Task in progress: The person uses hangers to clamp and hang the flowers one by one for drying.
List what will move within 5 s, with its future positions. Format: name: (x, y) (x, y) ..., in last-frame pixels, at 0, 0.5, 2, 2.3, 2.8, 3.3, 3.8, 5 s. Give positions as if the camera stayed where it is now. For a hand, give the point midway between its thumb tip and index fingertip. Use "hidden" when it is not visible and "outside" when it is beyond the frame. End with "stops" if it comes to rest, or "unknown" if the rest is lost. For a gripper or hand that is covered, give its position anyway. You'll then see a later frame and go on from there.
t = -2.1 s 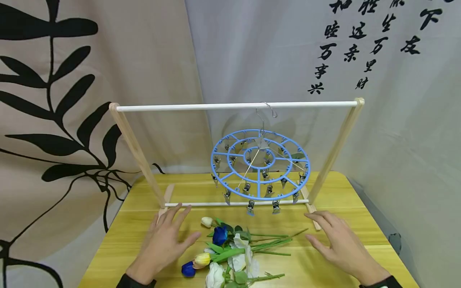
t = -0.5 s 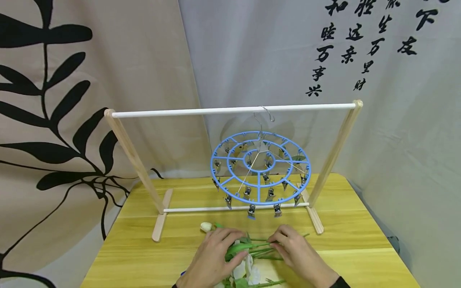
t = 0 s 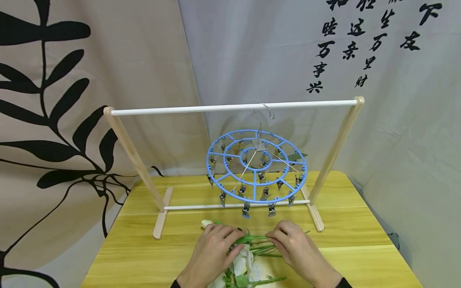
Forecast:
yellow tulip: (243, 239) (247, 239) (228, 224) (225, 221) (224, 219) (230, 221) (234, 220) (240, 222)
left hand: (242, 241) (240, 242) (223, 227) (221, 223) (221, 220) (226, 222) (231, 222) (234, 220)
right hand: (265, 239) (264, 238) (243, 212) (241, 209) (242, 207) (244, 207) (243, 206) (240, 203)

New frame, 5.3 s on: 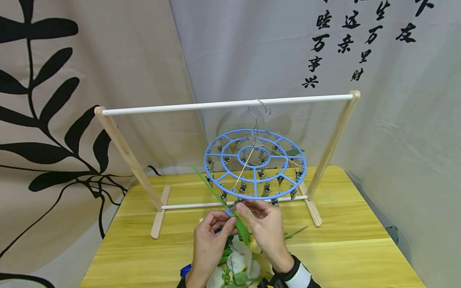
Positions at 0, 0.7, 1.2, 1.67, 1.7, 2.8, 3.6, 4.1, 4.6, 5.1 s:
yellow tulip: (236, 220) (232, 218) (223, 210) (218, 203) (218, 203) (212, 195) (210, 200) (200, 195) stops
white rose: (234, 278) (234, 278) (234, 278) (234, 278) (234, 278) (234, 278) (230, 274) (226, 268) (229, 238) (234, 237)
left hand: (231, 217) (224, 215) (216, 207) (210, 200) (209, 200) (204, 189) (207, 191) (202, 200) (224, 227) (229, 240)
right hand: (236, 202) (236, 207) (233, 221) (250, 233) (251, 233) (259, 279) (256, 272) (258, 258) (256, 238) (256, 234)

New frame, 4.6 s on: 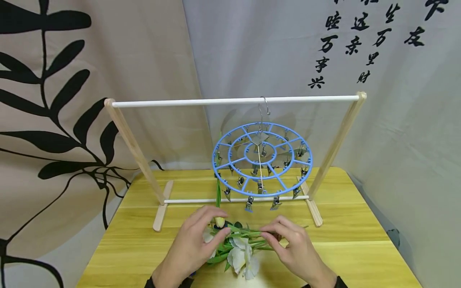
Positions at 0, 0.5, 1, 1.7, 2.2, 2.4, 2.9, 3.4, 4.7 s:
white rose: (232, 233) (237, 232) (229, 235) (215, 230) (208, 229) (205, 228) (196, 226) (188, 224) (182, 219)
left hand: (227, 223) (231, 235) (227, 238) (217, 234) (210, 232) (207, 231) (200, 229) (191, 227) (186, 220)
right hand: (258, 234) (257, 230) (254, 230) (260, 213) (265, 207) (267, 204) (266, 212) (231, 206) (236, 190)

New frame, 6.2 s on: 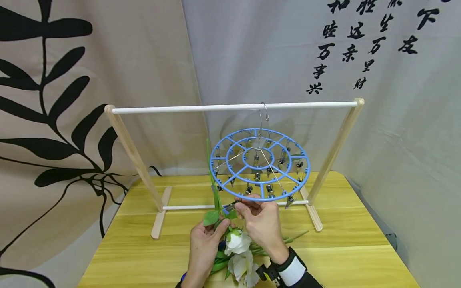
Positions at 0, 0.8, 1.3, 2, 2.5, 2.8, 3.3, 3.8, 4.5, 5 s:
white rose: (223, 221) (226, 217) (226, 216) (221, 210) (215, 206) (215, 202) (216, 199) (213, 198) (231, 208) (231, 208)
white iris flower: (243, 266) (243, 266) (243, 266) (243, 266) (243, 266) (243, 266) (243, 266) (240, 257) (233, 245) (232, 261)
left hand: (226, 218) (229, 214) (228, 213) (220, 207) (212, 202) (209, 199) (204, 197) (202, 196) (214, 212) (242, 240)
right hand: (232, 202) (232, 200) (230, 198) (230, 217) (242, 236) (257, 241) (267, 248) (265, 248) (263, 240) (255, 238)

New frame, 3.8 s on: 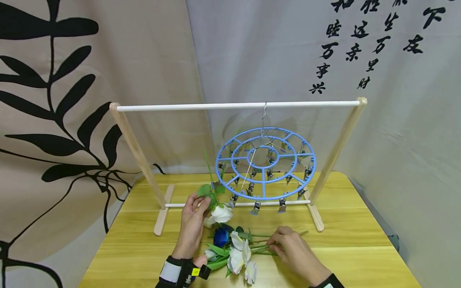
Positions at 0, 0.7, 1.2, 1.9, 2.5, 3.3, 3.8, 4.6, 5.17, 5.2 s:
white rose: (215, 196) (231, 202) stops
white iris flower: (241, 254) (234, 242) (232, 257) (235, 251) (233, 249) (233, 252) (237, 251) (245, 248) stops
left hand: (204, 194) (215, 210) (243, 238) (236, 240) (228, 234) (224, 235) (228, 230) (234, 226) stops
right hand: (266, 246) (263, 239) (256, 236) (261, 238) (263, 214) (240, 207) (237, 203) stops

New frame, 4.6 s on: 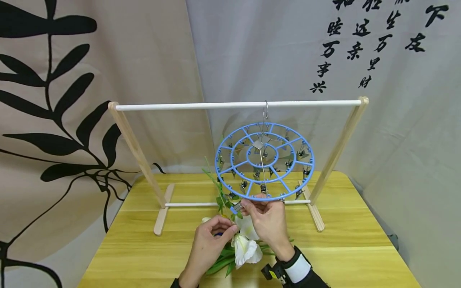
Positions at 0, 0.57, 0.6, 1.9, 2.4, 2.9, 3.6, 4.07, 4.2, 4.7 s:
white iris flower: (246, 249) (249, 247) (248, 248) (247, 240) (242, 237) (232, 235) (224, 221) (222, 212) (223, 210) (223, 204)
left hand: (234, 226) (236, 226) (236, 226) (234, 220) (231, 217) (224, 210) (216, 199) (213, 192) (212, 190) (210, 191)
right hand: (240, 201) (237, 200) (237, 200) (233, 201) (232, 201) (235, 212) (244, 231) (256, 238) (257, 240) (255, 244)

